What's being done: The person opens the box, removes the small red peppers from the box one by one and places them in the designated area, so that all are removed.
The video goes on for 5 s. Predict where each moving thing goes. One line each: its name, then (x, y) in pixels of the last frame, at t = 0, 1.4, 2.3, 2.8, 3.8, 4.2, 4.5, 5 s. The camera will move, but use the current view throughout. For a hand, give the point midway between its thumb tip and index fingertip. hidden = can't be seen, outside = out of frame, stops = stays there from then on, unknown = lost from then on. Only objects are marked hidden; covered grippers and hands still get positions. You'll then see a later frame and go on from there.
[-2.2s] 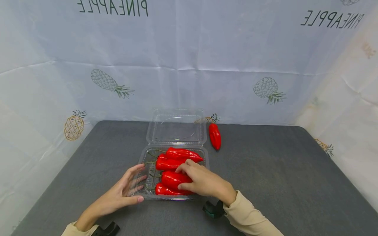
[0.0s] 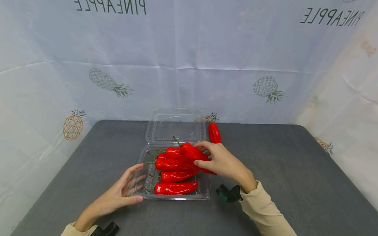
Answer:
small red pepper: (196, 156) (213, 139) (222, 136) (226, 136) stops
right hand: (194, 157) (214, 137) (223, 133) (228, 133) stops

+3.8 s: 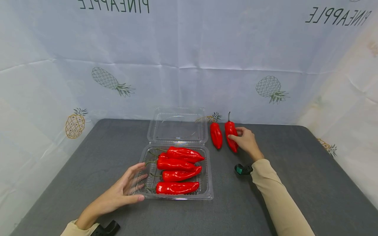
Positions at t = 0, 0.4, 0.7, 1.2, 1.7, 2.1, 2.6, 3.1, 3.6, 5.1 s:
right hand: (234, 132) (234, 132) (233, 133) (233, 132) (232, 133) (234, 133) (235, 133) (230, 133) (220, 136) (187, 159)

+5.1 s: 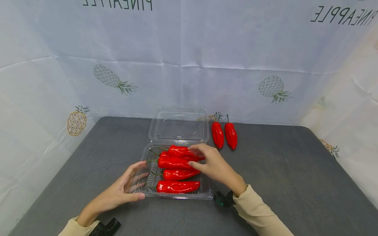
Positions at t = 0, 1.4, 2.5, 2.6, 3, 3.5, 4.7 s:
small red pepper: (177, 163) (178, 164) (178, 167) (178, 167) (179, 168) (180, 170) (187, 162)
right hand: (189, 158) (178, 169) (177, 170) (177, 171) (178, 169) (178, 173) (183, 164)

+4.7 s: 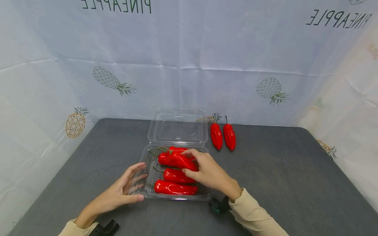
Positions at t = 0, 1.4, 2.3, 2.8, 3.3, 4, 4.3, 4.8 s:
small red pepper: (186, 163) (203, 148) (219, 140) (227, 136) (233, 135) (238, 135) (240, 136) (242, 136)
right hand: (182, 165) (200, 147) (218, 136) (227, 132) (234, 130) (240, 130) (241, 131) (245, 131)

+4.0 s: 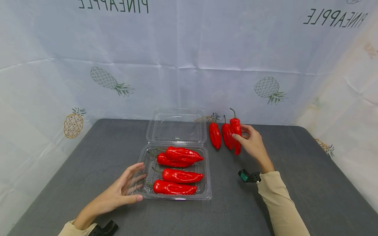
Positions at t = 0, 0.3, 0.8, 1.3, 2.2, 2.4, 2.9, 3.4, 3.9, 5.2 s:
right hand: (238, 129) (240, 130) (243, 131) (243, 131) (246, 132) (246, 132) (247, 133) (247, 132) (248, 132) (232, 134)

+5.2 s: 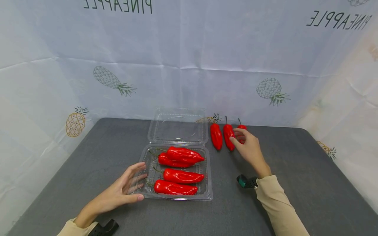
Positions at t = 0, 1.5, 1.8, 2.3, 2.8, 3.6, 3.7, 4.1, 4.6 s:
right hand: (234, 135) (203, 147) (198, 148) (191, 150) (184, 155) (181, 157) (181, 158) (180, 160) (179, 161)

